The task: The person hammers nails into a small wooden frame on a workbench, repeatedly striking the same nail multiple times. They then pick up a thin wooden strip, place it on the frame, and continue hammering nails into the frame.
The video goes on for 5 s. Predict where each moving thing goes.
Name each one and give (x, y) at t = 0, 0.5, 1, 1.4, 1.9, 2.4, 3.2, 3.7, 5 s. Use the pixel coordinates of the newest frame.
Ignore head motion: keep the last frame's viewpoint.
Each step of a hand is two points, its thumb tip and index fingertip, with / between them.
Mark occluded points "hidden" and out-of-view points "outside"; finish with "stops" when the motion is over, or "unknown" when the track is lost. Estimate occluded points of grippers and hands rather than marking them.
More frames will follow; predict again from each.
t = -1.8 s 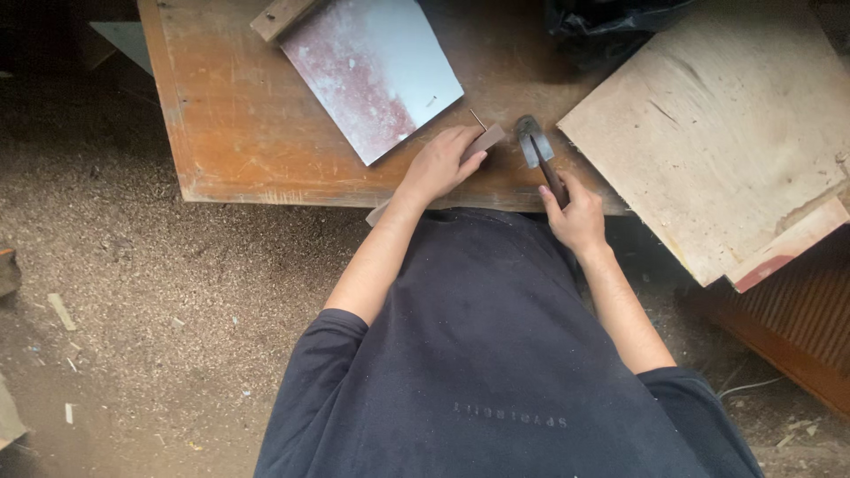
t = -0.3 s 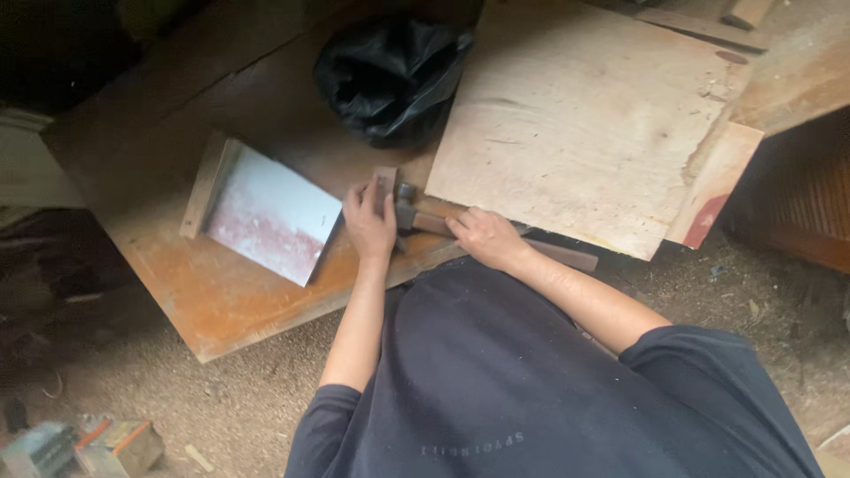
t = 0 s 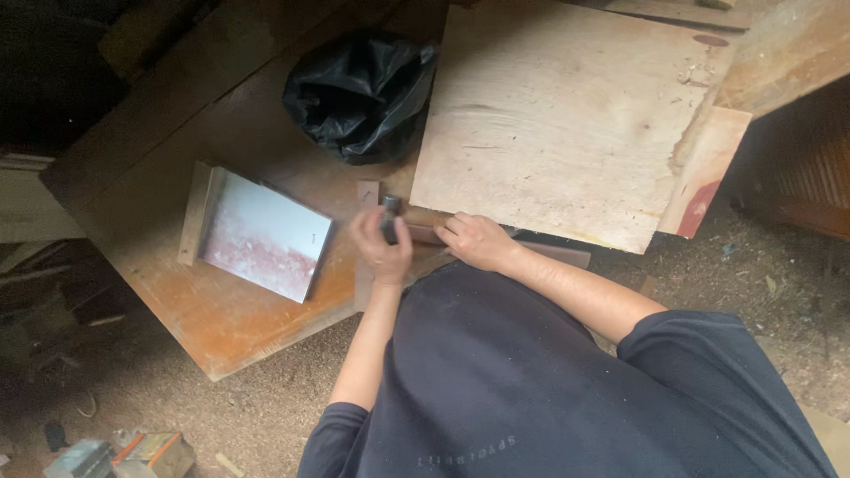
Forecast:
claw hammer with wooden handle: (475, 243) (539, 133) (539, 133) (539, 133) (539, 133) (539, 133) (539, 133) (539, 133) hidden
long thin wooden strip with chipped end: hidden hidden hidden hidden (781, 16) (778, 31) (785, 2) outside outside
left hand: (397, 218)/(382, 207) (450, 211)/(451, 196) (548, 171)/(562, 145) (626, 140)/(646, 114) (701, 98)/(717, 44) (663, 113)/(671, 79) (690, 97)/(700, 43) (658, 94)/(670, 54) outside
right hand: (448, 253)/(439, 228) (462, 229)/(461, 216) (565, 177)/(581, 152) (644, 149)/(665, 126) (720, 102)/(745, 77) (690, 94)/(717, 79) (705, 72)/(731, 48) (677, 80)/(701, 47) outside

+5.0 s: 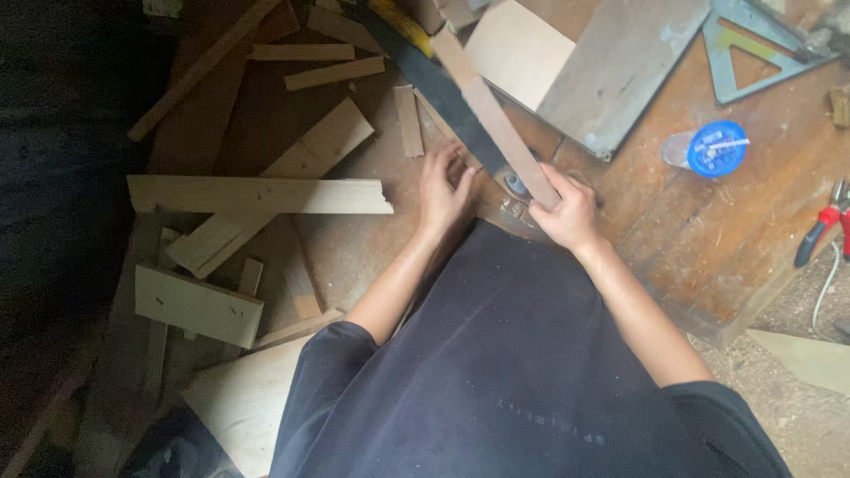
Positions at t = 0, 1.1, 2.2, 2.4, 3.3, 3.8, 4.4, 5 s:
long thin wooden strip with chipped end: (494, 119) (524, 33) (502, 33) (516, 16) (501, 90) (484, 111) (493, 114) (464, 134)
short light-brown wooden batten: (441, 126) (474, 56) (458, 91) (459, 95) (441, 96) stops
left hand: (471, 170)/(458, 146) (500, 108)/(482, 72) (471, 149)/(459, 110) (477, 142)/(468, 109) (473, 93)/(460, 71) (466, 86)/(448, 61) (437, 81)/(436, 57) (385, 76)/(410, 94)
right hand: (535, 202)/(541, 166) (546, 115)/(561, 76) (537, 109)/(547, 66) (539, 104)/(555, 60) (537, 129)/(540, 106) (527, 146)/(531, 125) (535, 149)/(538, 127) (508, 156)/(515, 142)

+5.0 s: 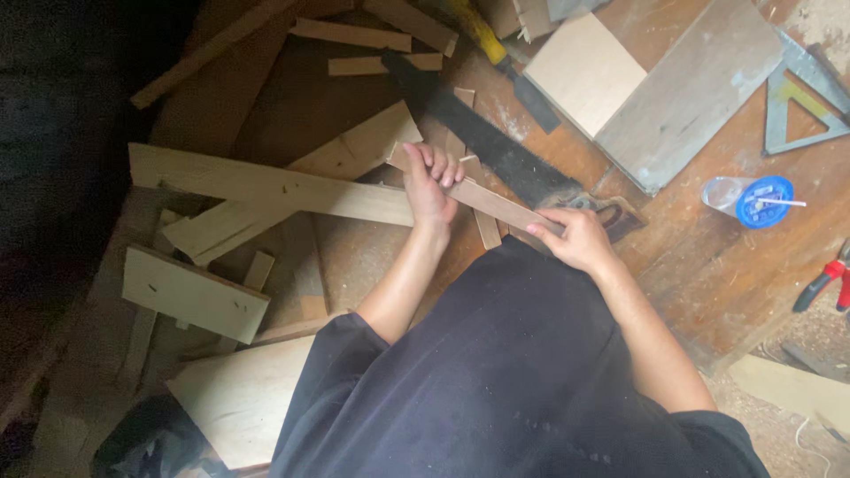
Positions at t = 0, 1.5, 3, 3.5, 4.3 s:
long thin wooden strip with chipped end: (475, 195) (477, 180) (490, 182) (490, 182) hidden
weathered grey wooden batten: (412, 23) (412, 23) (490, 135) outside outside
left hand: (403, 148)/(428, 165) (407, 168)/(395, 161) (443, 151)/(412, 121) outside outside
right hand: (530, 229)/(535, 214) (540, 204)/(550, 184) (543, 125)/(587, 64) (364, 409)/(349, 387) outside

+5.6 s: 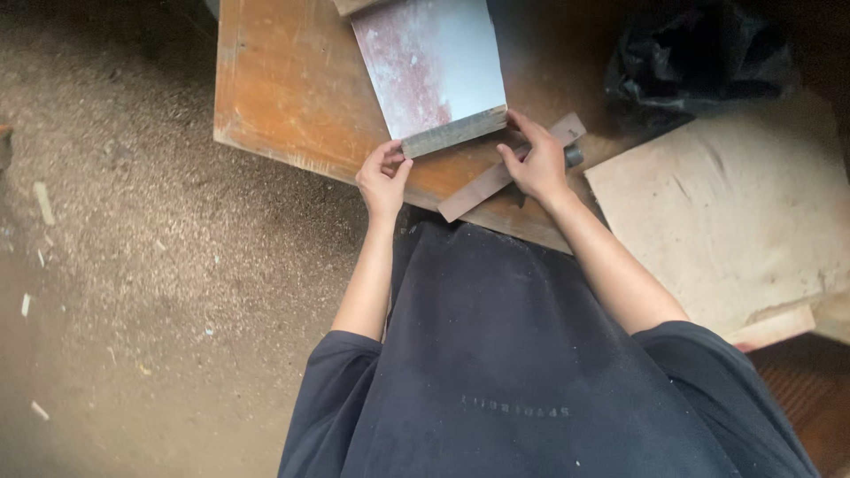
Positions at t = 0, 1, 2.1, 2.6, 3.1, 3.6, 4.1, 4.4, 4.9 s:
weathered grey wooden batten: (454, 131) (444, 127) (435, 123) (455, 127) (461, 138) (451, 128) (456, 133) (476, 170) (467, 147)
left hand: (409, 165)/(397, 146) (422, 142)/(420, 112) (430, 159)/(423, 137) (440, 178)/(436, 157) (450, 177)/(438, 142) (447, 161)/(428, 124) (435, 170)/(417, 140) (432, 202)/(425, 178) (426, 202)/(422, 178)
right hand: (501, 153)/(511, 116) (501, 168)/(502, 150) (483, 167)/(483, 149) (474, 176)/(467, 139) (482, 158)/(477, 122) (474, 139)/(466, 101) (495, 151)/(492, 110) (520, 176)/(521, 158) (527, 179)/(526, 164)

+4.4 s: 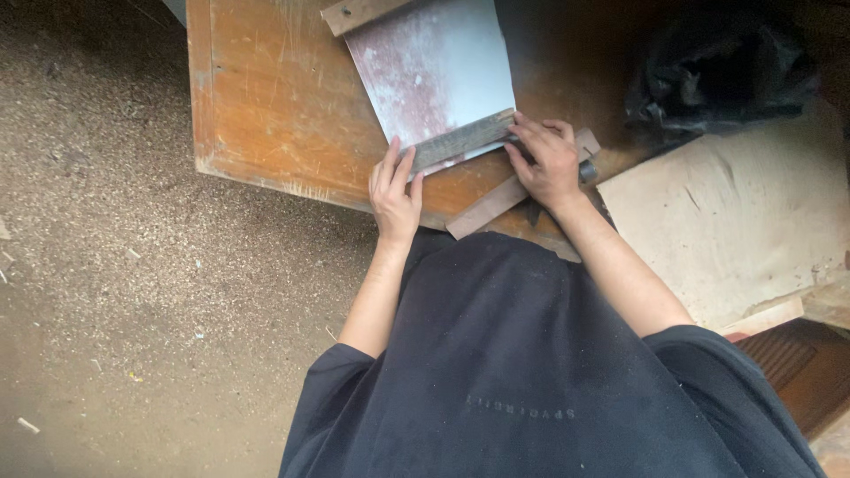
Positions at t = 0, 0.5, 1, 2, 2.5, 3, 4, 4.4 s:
weathered grey wooden batten: (461, 139) (451, 116) (439, 111) (377, 79) stops
left hand: (419, 174)/(412, 149) (413, 174)/(410, 149) (419, 174)/(410, 146) (585, 279)/(632, 262) (624, 315)/(672, 300) (677, 316)/(714, 302) (794, 348)/(815, 333) (800, 359)/(826, 352)
right hand: (509, 146)/(512, 127) (517, 149)/(515, 133) (518, 162)/(522, 125) (615, 286)/(633, 274) (648, 325)/(668, 312) (702, 345)/(710, 339) (818, 370)/outside (834, 355)/outside

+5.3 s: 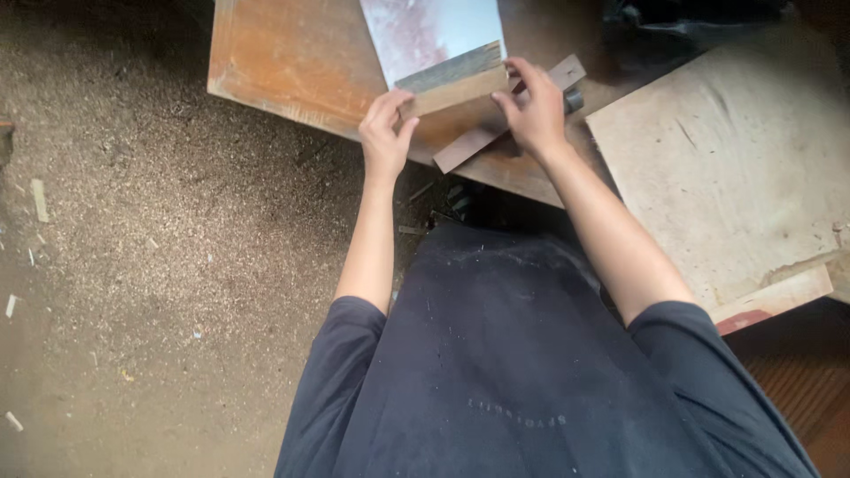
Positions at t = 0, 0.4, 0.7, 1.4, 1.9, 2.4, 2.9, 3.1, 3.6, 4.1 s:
short light-brown wooden batten: (456, 92) (439, 80) (440, 86) (431, 89) (427, 95) (438, 85) (422, 101) stops
black plastic bag: (684, 27) (684, 27) (684, 27) (684, 27) (684, 27) (684, 27) (684, 27) (684, 27) (649, 18) (638, 18)
left hand: (416, 122)/(409, 97) (400, 102)/(385, 74) (400, 103)/(387, 73) (402, 107)/(391, 71) (401, 110)/(390, 82) (419, 94)/(407, 62) (597, 35)/(622, 4) (570, 45)/(586, 21) (591, 44)/(585, 43) (587, 70)/(578, 34)
right hand: (496, 100)/(506, 64) (477, 69)/(478, 38) (480, 72)/(479, 43) (471, 78)/(463, 38) (462, 76)/(451, 54) (467, 74)/(463, 35) (625, 53)/(645, 13) (623, 74)/(651, 31) (669, 48)/(693, 14) (627, 70)/(651, 47)

